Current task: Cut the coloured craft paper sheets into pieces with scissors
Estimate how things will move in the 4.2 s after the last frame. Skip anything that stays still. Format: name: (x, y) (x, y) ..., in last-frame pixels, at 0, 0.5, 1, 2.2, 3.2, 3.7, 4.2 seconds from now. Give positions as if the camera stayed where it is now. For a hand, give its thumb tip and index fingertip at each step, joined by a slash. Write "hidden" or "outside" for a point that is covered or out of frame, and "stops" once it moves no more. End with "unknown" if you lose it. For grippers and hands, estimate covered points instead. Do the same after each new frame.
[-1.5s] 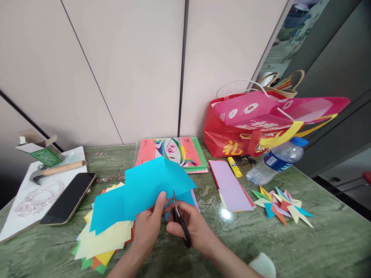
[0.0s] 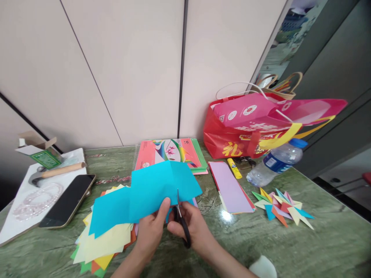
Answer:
blue paper sheet: (164, 186) (163, 186) (162, 186) (170, 187) stops
left hand: (168, 201)/(170, 205) (168, 201)/(170, 204) (169, 201)/(172, 206) (171, 204)/(170, 203) (172, 204)/(169, 197) (173, 205)/(171, 202) (174, 205)/(174, 208)

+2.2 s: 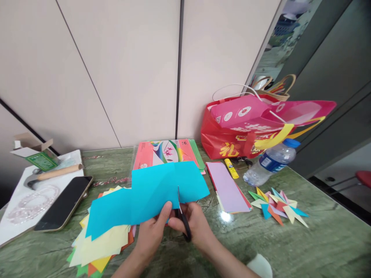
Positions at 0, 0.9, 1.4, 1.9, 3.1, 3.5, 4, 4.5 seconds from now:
black-handled scissors: (183, 215) (182, 216) (182, 216) (183, 215) (184, 214) (180, 219) (169, 229) (170, 239)
blue paper sheet: (168, 188) (168, 188) (166, 189) (169, 189) hidden (171, 184) (155, 180) (122, 200)
right hand: (167, 229)/(173, 214) (167, 226)/(176, 214) (166, 224)/(176, 213) (167, 225)/(173, 215) (172, 217)/(177, 228) (165, 221)/(168, 216) (157, 246)/(163, 234) (164, 263)/(162, 251)

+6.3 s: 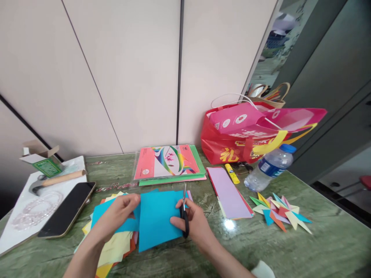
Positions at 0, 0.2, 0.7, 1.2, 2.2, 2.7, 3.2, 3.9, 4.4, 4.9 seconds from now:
black-handled scissors: (185, 212) (183, 218) (173, 223) (177, 216) (180, 234) (174, 229) (171, 235) (177, 226) stops
blue paper sheet: (161, 219) (145, 219) (110, 219) stops
blue paper sheet: (179, 208) (179, 208) (179, 208) (175, 207) (159, 213) (147, 183) (155, 184) (152, 188) stops
left hand: (147, 202)/(144, 209) (140, 203)/(138, 200) (113, 196)/(113, 193) (165, 204)/(162, 212) (151, 198)/(150, 205) (149, 188)/(147, 198) (156, 191)/(160, 196) (163, 200)/(165, 204) (160, 202)/(162, 207) (161, 203)/(163, 211)
right hand: (170, 221)/(178, 211) (169, 224)/(176, 213) (182, 228)/(173, 221) (181, 225)/(174, 216) (181, 227)/(171, 231) (166, 237)/(166, 221) (164, 248)/(160, 234) (168, 234)/(168, 220) (168, 235)/(166, 223) (168, 235)/(165, 225)

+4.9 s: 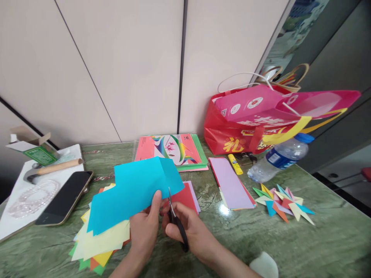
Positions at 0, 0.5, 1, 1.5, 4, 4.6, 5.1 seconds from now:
blue paper sheet: (148, 183) (148, 183) (149, 183) (149, 183) hidden hidden (159, 187)
right hand: (167, 230)/(164, 218) (166, 232)/(164, 218) (168, 233)/(165, 220) (164, 233)/(166, 221) (166, 226)/(168, 214) (166, 225)/(169, 216) (168, 224)/(168, 211)

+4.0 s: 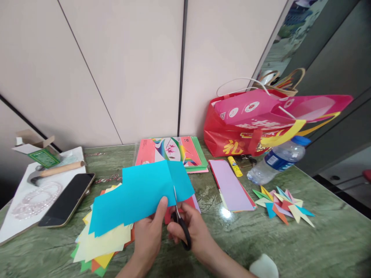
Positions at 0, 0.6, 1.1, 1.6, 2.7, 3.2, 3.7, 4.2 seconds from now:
black-handled scissors: (180, 219) (180, 219) (182, 218) (183, 214) (183, 214) (183, 213) (178, 217) (193, 199)
blue paper sheet: hidden hidden (160, 188) (164, 188) (164, 188) (164, 188) (131, 169) (138, 182)
right hand: (167, 227)/(169, 215) (167, 226)/(170, 217) (169, 225)/(169, 212) (169, 221)/(170, 208) (171, 218)/(170, 215) (171, 216)/(172, 216) (167, 222)/(169, 217) (182, 199)/(184, 194)

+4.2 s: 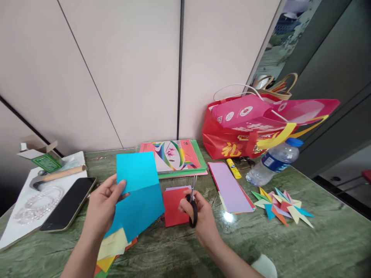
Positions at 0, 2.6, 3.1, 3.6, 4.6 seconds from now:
black-handled scissors: (192, 201) (181, 213) (173, 225) (176, 223) (176, 223)
blue paper sheet: (139, 185) (140, 182) (146, 186) (151, 190) (151, 191)
left hand: (127, 183)/(126, 173) (155, 185)/(157, 181) unknown
right hand: (181, 201)/(184, 196) (170, 223)/(170, 208) (163, 247)/(160, 225) (167, 236)/(163, 224) (166, 245)/(164, 223)

